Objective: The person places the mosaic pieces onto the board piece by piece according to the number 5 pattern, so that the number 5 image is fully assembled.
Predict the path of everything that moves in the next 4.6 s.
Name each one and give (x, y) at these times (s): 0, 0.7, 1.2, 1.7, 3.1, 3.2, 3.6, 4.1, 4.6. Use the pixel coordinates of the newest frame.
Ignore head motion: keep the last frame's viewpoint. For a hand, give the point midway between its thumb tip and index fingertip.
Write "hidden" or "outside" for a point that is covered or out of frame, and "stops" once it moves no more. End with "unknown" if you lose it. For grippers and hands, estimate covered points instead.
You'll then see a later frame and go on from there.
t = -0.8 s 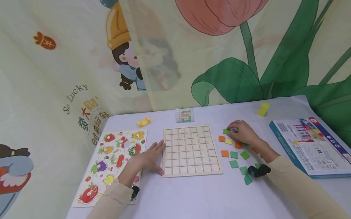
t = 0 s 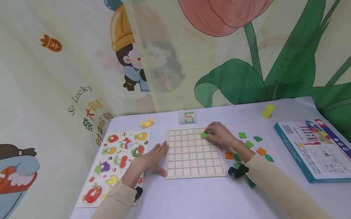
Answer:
light green square tile: (242, 135) (242, 135) (242, 135) (242, 135) (197, 136) stops
right hand: (205, 136) (213, 132) (242, 134) (242, 135) (197, 137) (198, 137) (211, 133) (248, 139) (247, 145)

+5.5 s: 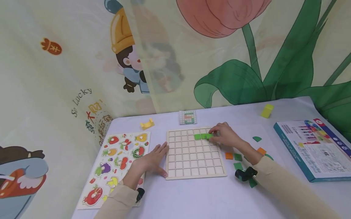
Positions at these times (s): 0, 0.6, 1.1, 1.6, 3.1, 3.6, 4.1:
light green square tile: (209, 136) (191, 137) stops
dark green quarter-circle tile: (257, 139) (257, 139) (257, 139) (257, 139) (255, 136) (223, 127) (195, 131)
right hand: (209, 137) (190, 138) (191, 138) (208, 133) (253, 137) (221, 129) (195, 132)

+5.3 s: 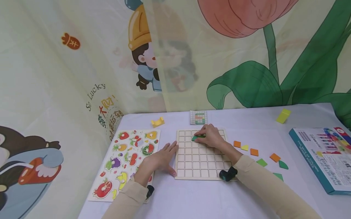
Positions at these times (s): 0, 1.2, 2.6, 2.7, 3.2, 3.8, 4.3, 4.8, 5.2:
orange square tile: (237, 144) (237, 144) (204, 142) (198, 144) stops
right hand: (194, 139) (244, 140) (203, 143) (197, 145) (192, 146) (194, 145) (195, 144) (227, 143) (256, 151)

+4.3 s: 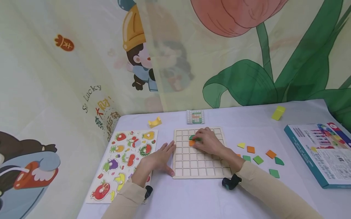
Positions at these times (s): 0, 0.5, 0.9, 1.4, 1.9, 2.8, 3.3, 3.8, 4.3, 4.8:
orange square tile: (251, 150) (251, 150) (251, 150) (250, 148) (231, 141) (193, 149) stops
right hand: (192, 144) (224, 141) (253, 148) (252, 150) (233, 143) (194, 150) (197, 149) (229, 151) (237, 158) (234, 153)

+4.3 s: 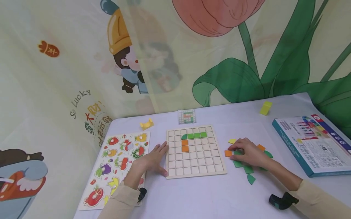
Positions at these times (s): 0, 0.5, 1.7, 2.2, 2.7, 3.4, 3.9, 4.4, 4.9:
orange square tile: (228, 153) (225, 149) (192, 148) stops
orange square tile: (261, 147) (261, 147) (261, 147) (261, 147) (261, 147) (261, 147) (251, 142) (213, 141) (199, 148)
right hand: (228, 155) (225, 150) (192, 149) (210, 144) (250, 143) (260, 148) (249, 143) (211, 143) (198, 148)

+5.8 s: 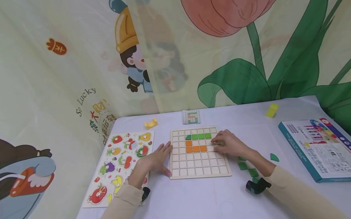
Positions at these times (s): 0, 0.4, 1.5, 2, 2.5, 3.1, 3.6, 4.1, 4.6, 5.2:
yellow triangle tile: hidden (237, 143) (224, 140) (211, 146) stops
right hand: (212, 147) (236, 144) (223, 142) (209, 149) (208, 150) (210, 150) (214, 148) (244, 151) (252, 158) (252, 157)

